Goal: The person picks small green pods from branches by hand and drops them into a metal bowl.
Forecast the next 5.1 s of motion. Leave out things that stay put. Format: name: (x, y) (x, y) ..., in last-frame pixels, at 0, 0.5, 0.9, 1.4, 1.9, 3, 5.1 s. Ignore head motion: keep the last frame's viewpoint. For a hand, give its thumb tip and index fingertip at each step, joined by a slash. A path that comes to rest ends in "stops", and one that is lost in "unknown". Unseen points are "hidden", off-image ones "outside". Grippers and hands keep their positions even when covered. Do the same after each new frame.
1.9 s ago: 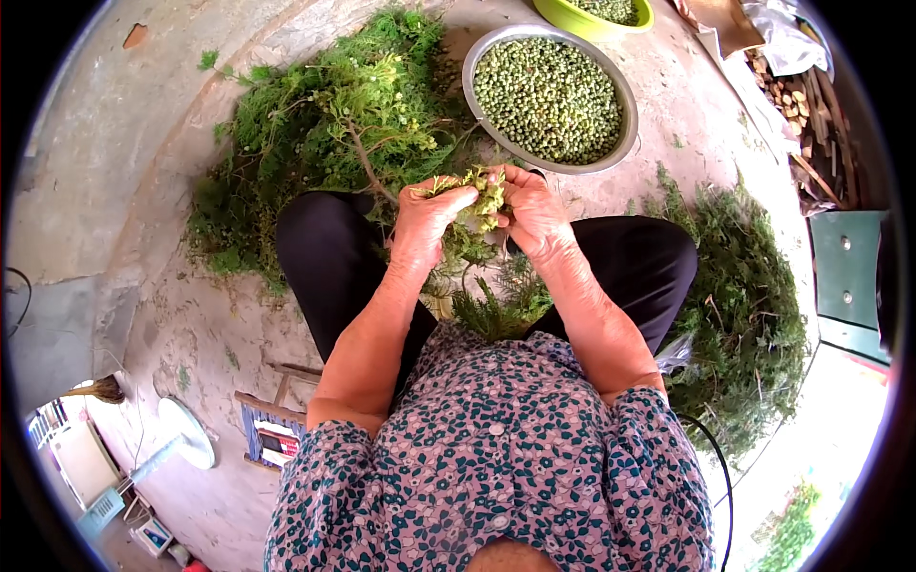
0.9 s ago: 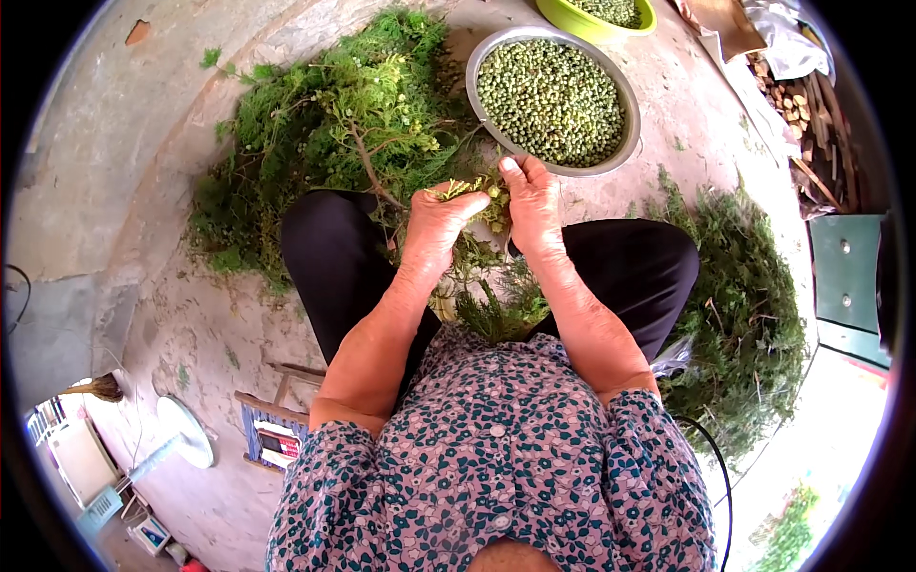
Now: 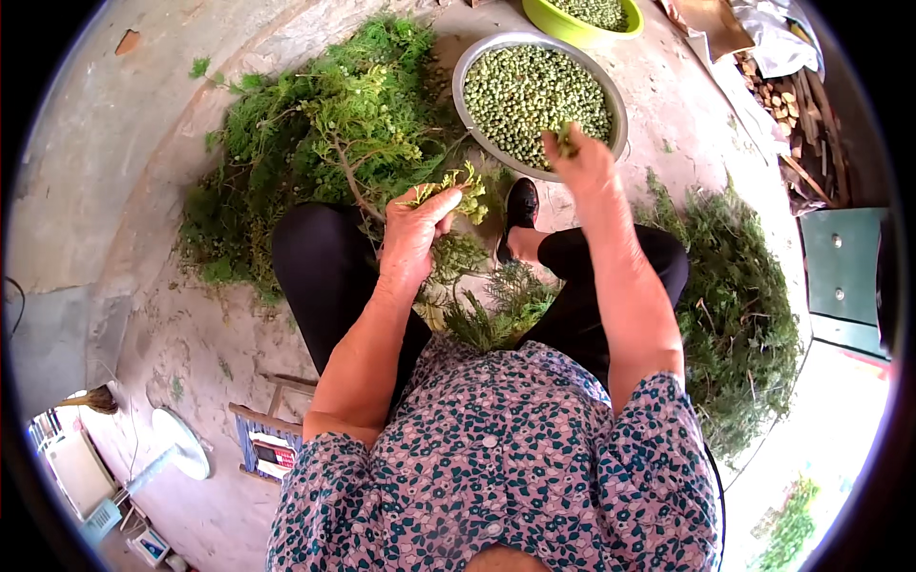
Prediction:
left hand: (454, 195)/(453, 193) (446, 187)/(447, 187) (444, 184)/(444, 182) (455, 187)/(451, 182) (447, 182)/(446, 176) (450, 190)/(450, 184) (437, 175)/(437, 178)
right hand: (563, 131)/(555, 135) (631, 100)/(621, 99) (528, 122)/(524, 114) (473, 167)/(463, 170) (500, 164)/(488, 161) (470, 179)/(464, 183) (628, 94)/(616, 95)

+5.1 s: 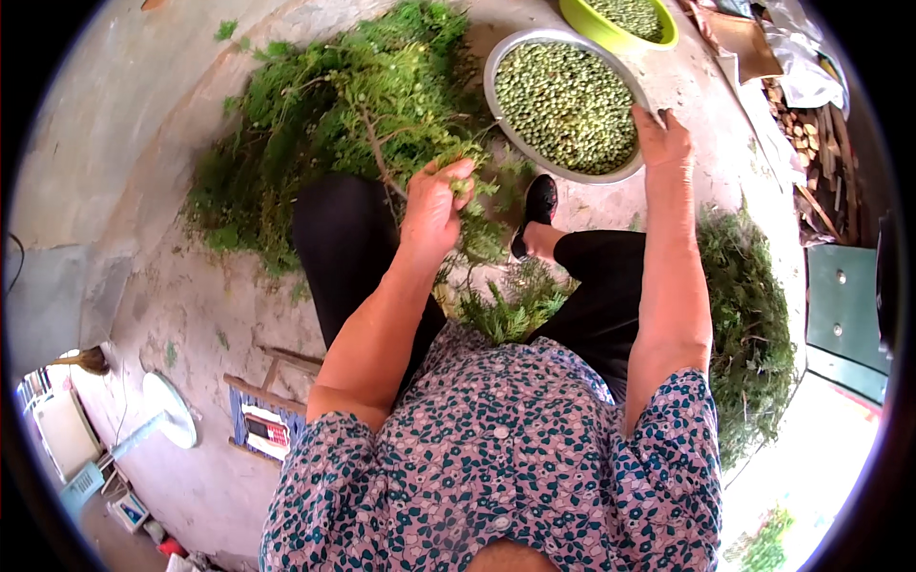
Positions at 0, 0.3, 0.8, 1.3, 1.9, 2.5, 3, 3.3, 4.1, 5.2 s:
leafy cypress branch with green pods: (409, 167) (405, 169) (406, 172) (408, 173) (409, 173) (401, 170) (418, 183) (440, 170) (452, 169) (433, 161)
left hand: (467, 160)/(466, 163) (463, 158)/(464, 157) (453, 157)/(455, 159) (408, 149)/(416, 157) (481, 220)/(482, 210) (379, 175)/(388, 193) (522, 263)/(541, 228) (330, 186)/(330, 171) (394, 167)/(404, 170) (342, 118)/(348, 120)
right hand: (662, 105)/(650, 104) (483, 183)/(479, 155) (545, 128)/(531, 131) (505, 216)/(496, 200) (491, 201)/(493, 198) (482, 175)/(475, 187) (486, 161)/(472, 177) (524, 154)/(508, 158) (542, 180)/(522, 188) (573, 180)/(549, 173)

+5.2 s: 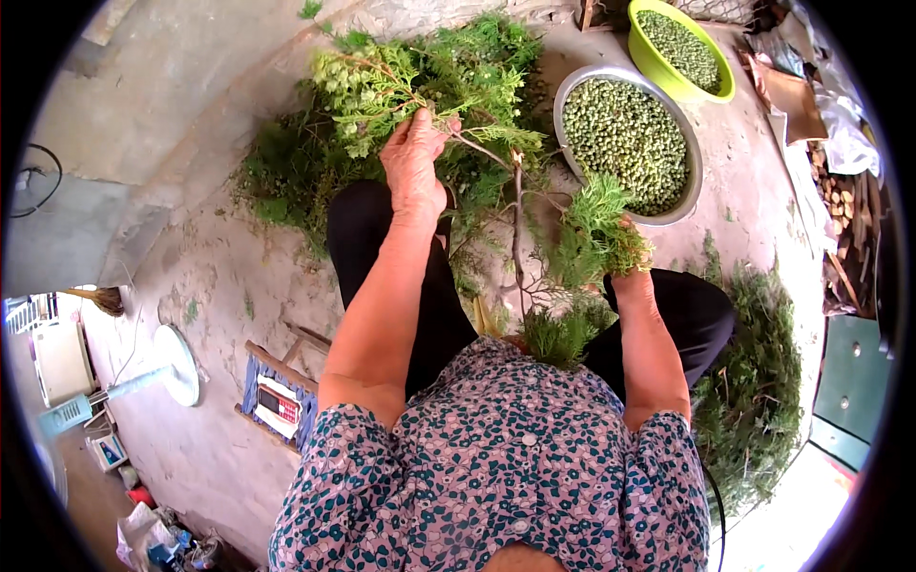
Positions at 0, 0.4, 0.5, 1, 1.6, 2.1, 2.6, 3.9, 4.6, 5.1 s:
leafy cypress branch with green pods: (501, 172) (500, 160) (493, 159) (490, 133) (499, 129) (503, 133) (522, 137) (530, 139) stops
left hand: (423, 112)/(427, 116) (412, 100)/(418, 116) (405, 107)/(416, 110) (434, 119)/(445, 125) (456, 118)/(460, 122) (469, 117)/(477, 115) (507, 129)/(508, 139) (516, 127)/(518, 137) (496, 133)/(501, 138) (511, 149)/(508, 148)
right hand: (627, 215)/(605, 204) (634, 167)/(645, 158) (580, 157)/(581, 143) (501, 128)/(505, 139) (557, 119)/(546, 109) (598, 133)/(592, 125) (642, 120)/(633, 109) (619, 124)/(610, 122) (610, 142)/(608, 138) (569, 150)/(568, 141)

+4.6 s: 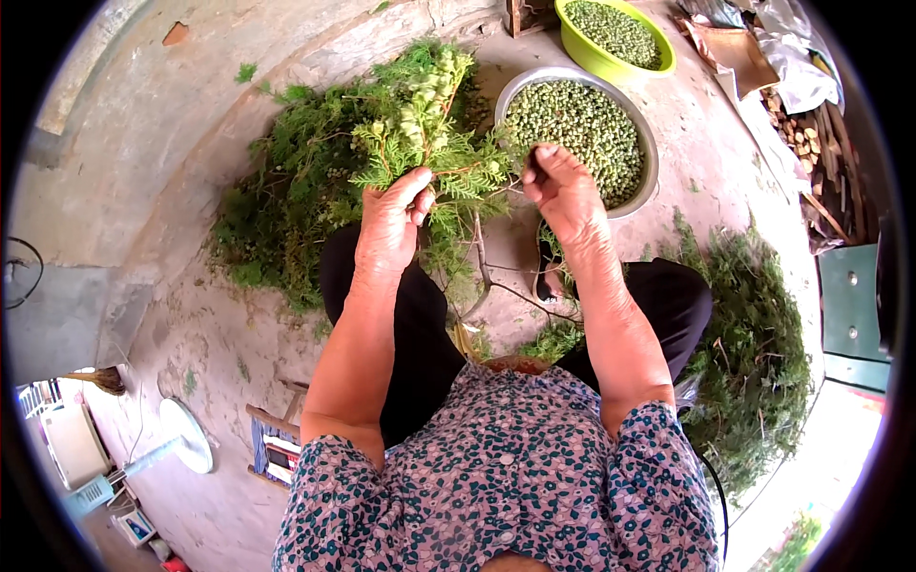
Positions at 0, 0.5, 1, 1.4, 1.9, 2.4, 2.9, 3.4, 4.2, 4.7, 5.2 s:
leafy cypress branch with green pods: (451, 169) (457, 168) (456, 174) (459, 179) (460, 182) (457, 180) (457, 181) (468, 183) (476, 191) (478, 195) (482, 198)
left hand: (423, 172)/(430, 175) (440, 185)/(438, 184) (445, 183)/(448, 193) (457, 198)/(458, 203) (456, 207)/(462, 205) (453, 208)/(464, 202) (434, 210)/(452, 174) (459, 216)/(473, 185) (462, 224)/(489, 196) stops
right hand: (540, 152)/(538, 148) (500, 170)/(497, 162) (644, 116)/(644, 112) (536, 160)/(529, 139) (537, 155)/(518, 141) (506, 184)/(512, 160) (573, 187)/(578, 179) (483, 214)/(495, 195) (505, 217)/(504, 195) (521, 196)/(514, 187) (557, 186)/(550, 182)

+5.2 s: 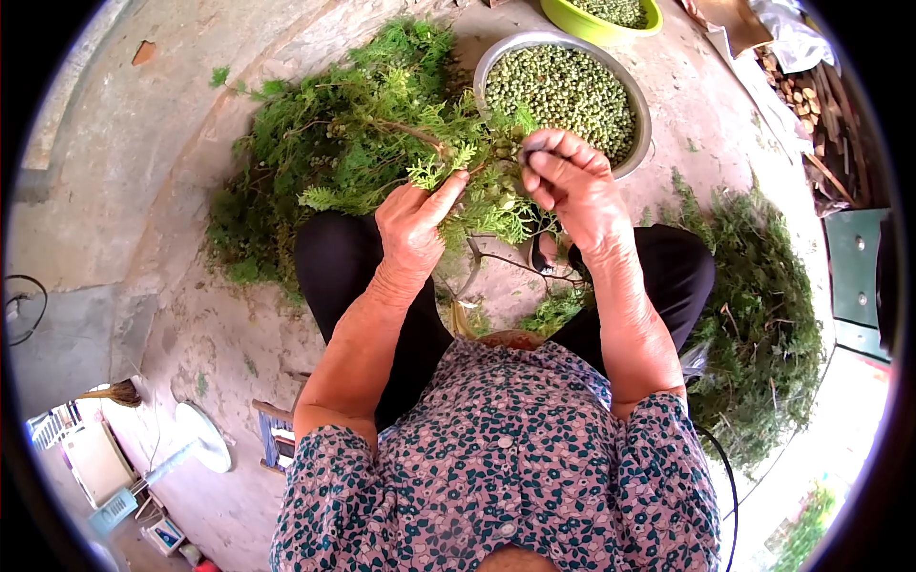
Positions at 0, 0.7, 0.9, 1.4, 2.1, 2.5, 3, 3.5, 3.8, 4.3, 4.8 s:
leafy cypress branch with green pods: (461, 169) (458, 166) (457, 165) (456, 162) (454, 160) (450, 155) (460, 152) (456, 155) (451, 154) (450, 153) (438, 153)
handful of small green pods: hidden hidden hidden hidden hidden hidden (505, 232) (498, 241) (507, 260) (564, 182) (601, 127)
left hand: (443, 198)/(465, 171) (443, 195)/(453, 168) (439, 194)/(447, 166) (444, 197)/(455, 167) (440, 186)/(433, 157) (428, 182)/(425, 153) (444, 185)/(440, 160) (443, 187)/(446, 173) (445, 179)/(443, 170) (450, 181)/(446, 173) (431, 164)/(431, 170)
right hand: (540, 149)/(531, 146) (545, 156)/(544, 154) (572, 147)/(563, 148) (489, 216)/(489, 187) (484, 224)/(486, 221) (497, 256)/(497, 244) (496, 180)/(490, 195) (480, 196)/(481, 213) (491, 216)/(480, 227) (465, 180)/(468, 182) (612, 114)/(597, 110)

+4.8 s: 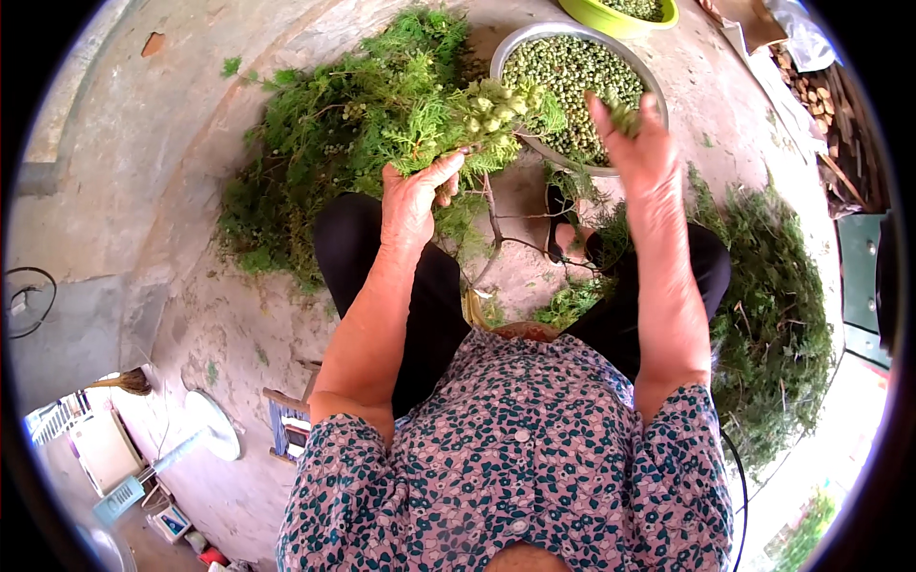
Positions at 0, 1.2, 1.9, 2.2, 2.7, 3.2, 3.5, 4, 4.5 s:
leafy cypress branch with green pods: (461, 140) (470, 136) (476, 138) (469, 140) (476, 140) stops
left hand: (454, 151)/(452, 157) (468, 155)/(466, 154) (465, 152)/(456, 152) (458, 148)/(447, 151) (477, 156)/(473, 148) (478, 158)/(475, 146) (480, 163)/(478, 161) (480, 164)/(479, 158) (486, 167)/(485, 158)
right hand: (635, 107)/(620, 103) (539, 173)/(534, 165) (528, 148)/(527, 153) (546, 149)/(545, 145) (532, 150)/(533, 151) (519, 162)/(518, 154) (530, 155)/(526, 156) (529, 161)/(537, 165) (523, 166)/(519, 164)

